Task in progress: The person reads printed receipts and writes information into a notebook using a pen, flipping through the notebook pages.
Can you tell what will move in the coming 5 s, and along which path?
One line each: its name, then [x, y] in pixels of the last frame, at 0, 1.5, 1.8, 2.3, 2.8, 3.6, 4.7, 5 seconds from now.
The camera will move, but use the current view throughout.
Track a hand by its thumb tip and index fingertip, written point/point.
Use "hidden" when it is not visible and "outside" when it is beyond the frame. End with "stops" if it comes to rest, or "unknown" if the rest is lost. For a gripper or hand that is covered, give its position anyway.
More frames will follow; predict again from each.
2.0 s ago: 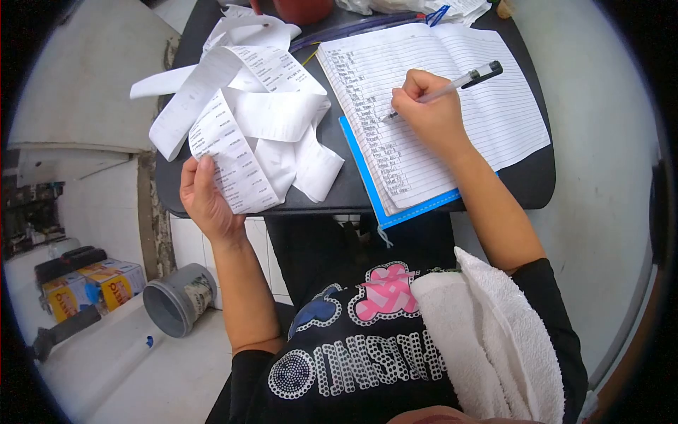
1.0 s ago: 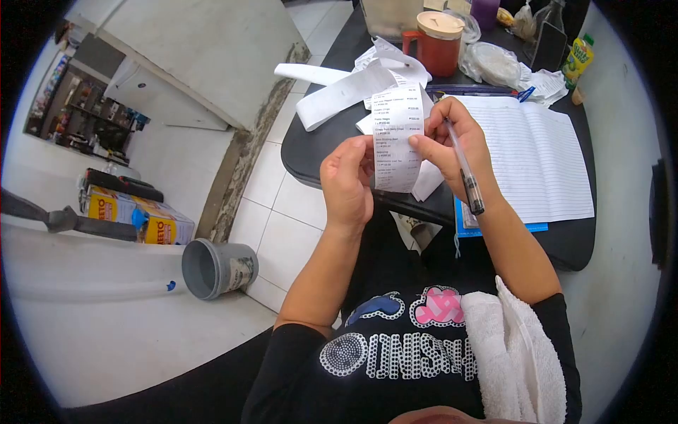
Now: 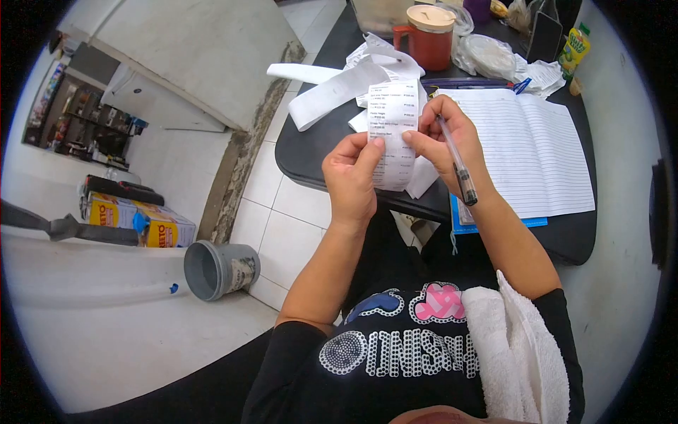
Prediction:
long white printed receipt strip: [391, 121] [366, 115] [368, 114] [372, 120] [378, 119] stops
clear pen with black cap: [454, 155] [502, 84] [504, 88] [503, 89] [503, 90] [499, 91] stops
left hand: [378, 141]/[380, 134] [354, 133]/[356, 128] [359, 134]/[359, 130] [337, 135]/[339, 132] [342, 139]/[344, 137] [342, 142]/[344, 138] stops
right hand: [409, 134]/[427, 127] [481, 73]/[494, 86] [476, 78]/[488, 90] [474, 82]/[485, 95] [474, 86]/[484, 99] [471, 88]/[482, 99] [470, 93]/[482, 104] [470, 94]/[481, 103]

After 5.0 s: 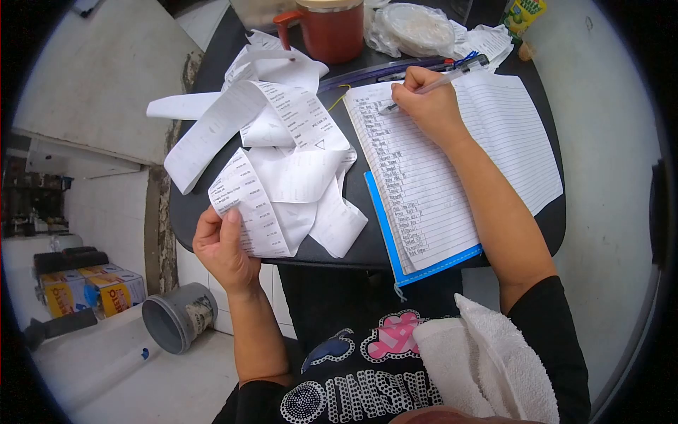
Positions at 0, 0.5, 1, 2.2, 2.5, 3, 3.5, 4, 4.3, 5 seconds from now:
long white printed receipt strip: [267, 165] [266, 168] [230, 192] [248, 195] [248, 176] [250, 166] [257, 164] [258, 167] stops
clear pen with black cap: [436, 84] [438, 82] [389, 190] [368, 212] [511, 107] [451, 81] [446, 94] [447, 94] [446, 92] [461, 114]
left hand: [232, 213]/[231, 204] [228, 212]/[229, 205] [228, 235]/[229, 225] [234, 240]/[236, 233] [205, 218]/[207, 212] [209, 217]/[214, 210] [215, 219]/[216, 211] [214, 218]/[217, 211] stops
right hand: [395, 90]/[413, 100] [397, 86]/[415, 98] [284, 198]/[311, 166] [285, 192]/[305, 178] [501, 68]/[441, 79] [405, 75]/[424, 92] [400, 90]/[423, 99] [409, 95]/[428, 110] [406, 94]/[428, 107] [421, 115]/[440, 131]

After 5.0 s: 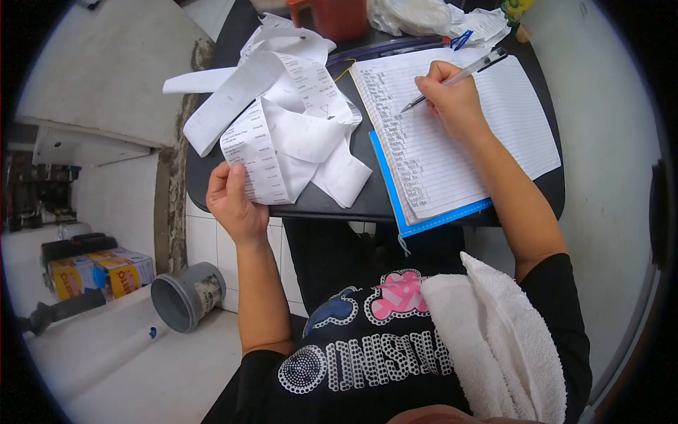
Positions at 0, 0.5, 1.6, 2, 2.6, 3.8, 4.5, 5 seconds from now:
long white printed receipt strip: [275, 127] [277, 127] [277, 129] [276, 127] [276, 128] [242, 153] [255, 140] [262, 135]
clear pen with black cap: [454, 79] [459, 92] [482, 126] [466, 111] [462, 115] [346, 165] [363, 147] [368, 146]
left hand: [234, 167]/[236, 162] [235, 166]/[237, 164] [234, 170]/[234, 165] [233, 171]/[233, 164] [232, 170]/[234, 164] [228, 180]/[229, 166] [244, 182]/[246, 163] [255, 171]/[260, 155]
right hand: [418, 81]/[436, 95] [422, 92]/[440, 107] [440, 116]/[439, 115] [424, 104]/[441, 117] [423, 108]/[439, 121] [265, 176]/[290, 128] [277, 147]/[303, 101] [283, 143]/[307, 96]

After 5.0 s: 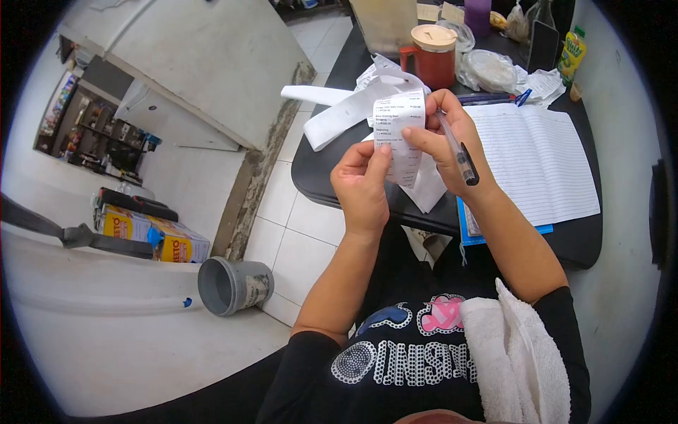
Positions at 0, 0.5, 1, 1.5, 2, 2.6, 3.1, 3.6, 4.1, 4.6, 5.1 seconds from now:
long white printed receipt strip: [394, 127] [390, 128] [395, 127] [396, 127] [385, 137] [381, 136] [383, 140] [383, 141] [387, 140] [398, 101] [390, 90]
clear pen with black cap: [454, 145] [452, 143] [457, 141] [459, 139] [547, 156] [538, 198] [537, 203] [536, 206] [535, 208] [490, 152] [508, 46]
left hand: [384, 148]/[388, 141] [375, 155]/[382, 146] [371, 159]/[386, 150] [389, 155]/[392, 148] [337, 155]/[345, 146] [337, 157]/[344, 145] [341, 154]/[345, 147] [337, 157]/[345, 146] [343, 155]/[348, 150] [324, 67]/[328, 61] outside
right hand: [409, 132]/[423, 112] [403, 130]/[420, 111] [409, 127]/[428, 109] [411, 124]/[428, 108] [542, 137]/[516, 128] [507, 189]/[516, 196] [504, 193]/[514, 207] [502, 195]/[512, 209] [501, 199]/[513, 211] [454, 128]/[453, 111] [415, 13]/[390, 12]

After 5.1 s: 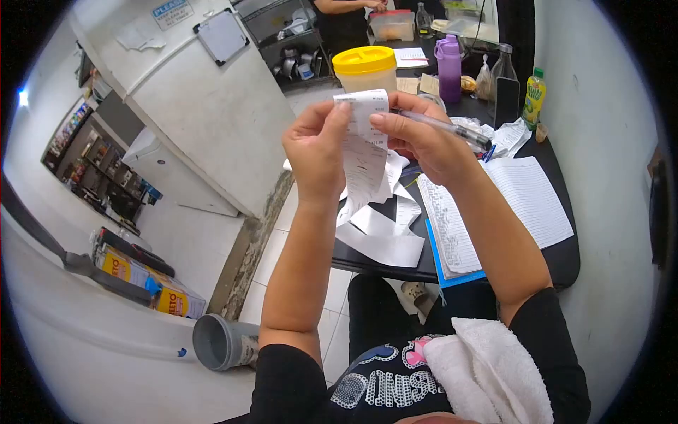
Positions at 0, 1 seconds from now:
long white printed receipt strip: [366, 170] [381, 177]
clear pen with black cap: [443, 126] [448, 112]
left hand: [343, 107]/[347, 103] [391, 231]/[387, 213]
right hand: [379, 119]/[367, 112] [384, 106]/[374, 98]

